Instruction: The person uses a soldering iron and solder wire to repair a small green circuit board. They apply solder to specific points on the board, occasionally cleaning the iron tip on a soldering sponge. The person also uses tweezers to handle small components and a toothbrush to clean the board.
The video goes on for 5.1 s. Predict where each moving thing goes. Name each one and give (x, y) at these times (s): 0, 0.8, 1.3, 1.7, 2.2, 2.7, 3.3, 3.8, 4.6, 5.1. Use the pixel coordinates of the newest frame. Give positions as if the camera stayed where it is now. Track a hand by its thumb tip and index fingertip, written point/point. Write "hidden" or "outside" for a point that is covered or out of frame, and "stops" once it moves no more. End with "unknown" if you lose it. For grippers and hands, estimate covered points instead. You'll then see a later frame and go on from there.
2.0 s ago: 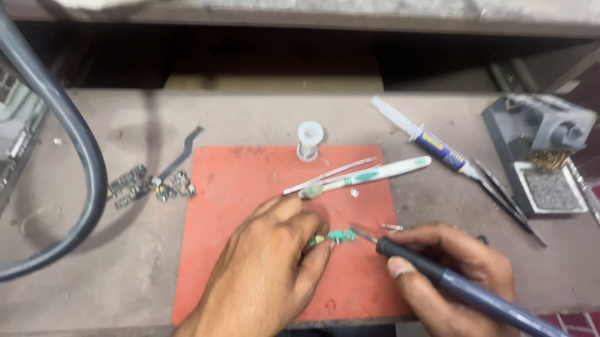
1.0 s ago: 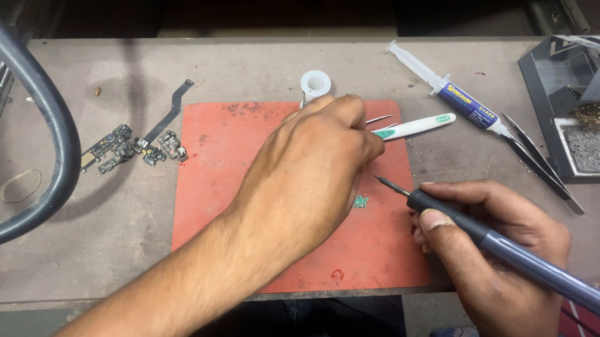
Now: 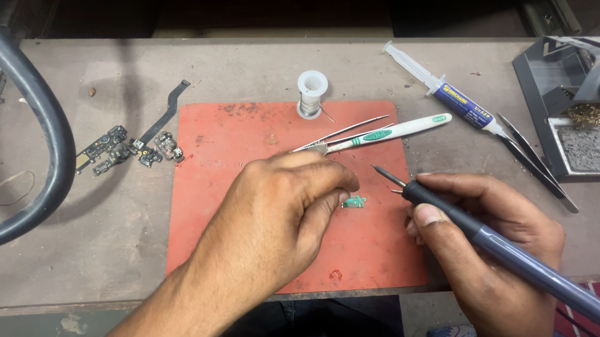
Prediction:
soldering iron with blue-grey handle: (476, 232) (437, 211) (430, 213) (397, 231) (406, 231) (388, 242) (385, 241) (404, 224) (396, 227) (397, 228)
small green circuit board: (351, 202) (349, 203) (348, 203) (336, 200) (335, 202) (332, 204) (332, 205) (341, 205) (349, 203) (348, 203)
left hand: (335, 197)/(350, 187) (346, 209)/(353, 205) (339, 211)/(346, 197) (322, 213)/(321, 198) (332, 216)/(331, 187) (326, 215)/(324, 197) (325, 214)/(324, 199) (326, 213)/(324, 201) (338, 217)/(342, 203) (337, 212)/(333, 208)
right hand: (425, 212)/(424, 185) (377, 209)/(380, 177) (371, 205)/(381, 176) (357, 205)/(364, 184) (363, 209)/(369, 190) (363, 215)/(357, 196) (365, 216)/(353, 195) (370, 201)/(372, 178) (369, 203)/(368, 180) (369, 206)/(368, 180)

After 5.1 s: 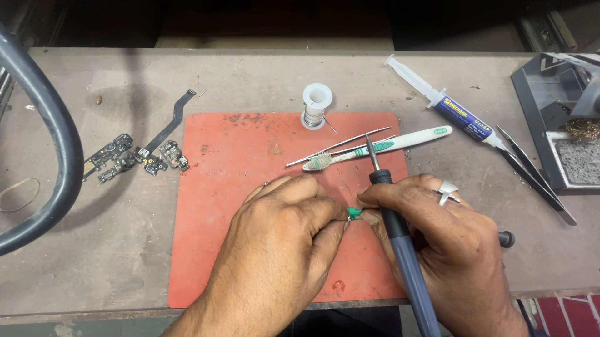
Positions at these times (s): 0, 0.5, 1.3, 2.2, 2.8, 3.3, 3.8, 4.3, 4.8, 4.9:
soldering iron with blue-grey handle: (400, 239) (401, 239) (398, 240) (395, 249) (388, 252) (396, 236) (392, 232) (390, 238) (396, 238) (397, 238)
right hand: (373, 216)/(372, 191) (368, 216)/(374, 190) (375, 220)/(368, 197) (383, 223)/(368, 204) (385, 231)/(362, 201) (392, 226)/(374, 188) (389, 230)/(367, 181) (388, 230)/(370, 187) (388, 223)/(374, 187) (388, 223)/(373, 189)

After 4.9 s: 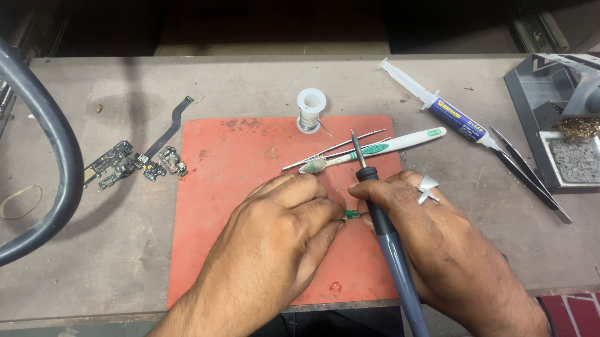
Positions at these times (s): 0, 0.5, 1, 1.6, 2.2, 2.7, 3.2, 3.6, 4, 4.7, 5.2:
soldering iron with blue-grey handle: (387, 235) (387, 235) (390, 230) (417, 212) (435, 199) (441, 268) (421, 281) (428, 273) (424, 274) (420, 274) (418, 274)
small green circuit board: (351, 214) (350, 214) (350, 212) (358, 206) (360, 203) stops
left hand: (337, 230)/(337, 220) (336, 228)/(338, 219) (334, 215)/(337, 207) (334, 205)/(337, 203) (343, 208)/(345, 217) stops
right hand: (379, 221)/(363, 188) (379, 223)/(363, 190) (379, 218)/(367, 180) (376, 204)/(380, 155) (386, 194)/(404, 141) (419, 247)/(440, 221) (392, 260)/(411, 241) (398, 256)/(416, 234) (388, 256)/(410, 233) (385, 255)/(406, 232) (381, 256)/(405, 233)

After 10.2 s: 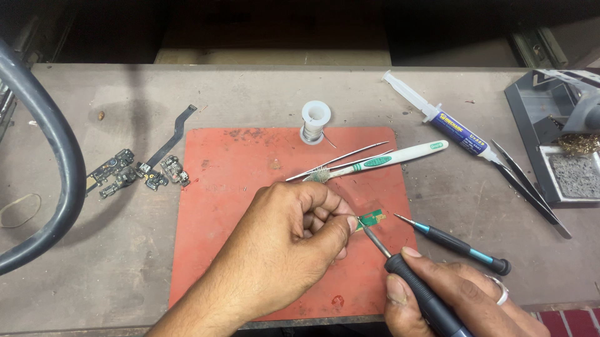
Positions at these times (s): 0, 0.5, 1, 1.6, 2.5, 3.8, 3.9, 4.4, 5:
soldering iron with blue-grey handle: (427, 298) (427, 297) (427, 296) (427, 295) (473, 275) (471, 288) (469, 288) (470, 292) (466, 294)
small green circuit board: (367, 220) (366, 220) (366, 219) (366, 218) (381, 241) (377, 244) stops
tiny silver USB connector: hidden hidden hidden (356, 219) (376, 239) (376, 242) stops
left hand: (347, 224)/(352, 231) (347, 223)/(353, 230) (348, 223)/(352, 229) (345, 227)/(350, 227) (363, 249)/(367, 243) (367, 255)/(368, 248) (368, 254)/(370, 247) (364, 253)/(370, 249) (362, 253)/(376, 246)
right hand: (393, 274)/(412, 255) (389, 274)/(410, 252) (390, 274)/(410, 253) (391, 273)/(410, 252) (402, 241)/(425, 210) (408, 247)/(429, 231) (405, 247)/(428, 230) (404, 249)/(427, 233) (400, 250)/(419, 236)

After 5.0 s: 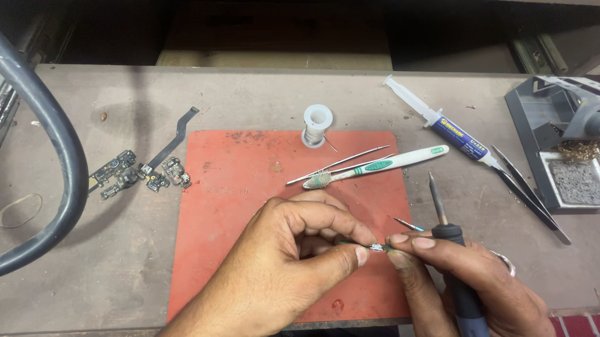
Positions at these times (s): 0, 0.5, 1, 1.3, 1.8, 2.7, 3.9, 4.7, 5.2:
soldering iron with blue-grey handle: (465, 298) (467, 295) (469, 282) (472, 280) (437, 315) (424, 310) stops
small green circuit board: (377, 248) (378, 246) (378, 242) (374, 238) (372, 233) stops
tiny silver USB connector: (376, 247) (377, 245) (375, 238) (369, 233) (367, 229) stops
left hand: (363, 256)/(376, 249) (361, 251)/(372, 247) (358, 248)/(364, 241) (355, 245)/(362, 244) (356, 239)/(356, 241) (355, 237)/(357, 235) stops
right hand: (400, 253)/(419, 239) (402, 255)/(420, 239) (404, 250)/(431, 218) (418, 244)/(450, 202) (419, 292)/(447, 271) (398, 284)/(418, 277) (397, 282)/(418, 272) stops

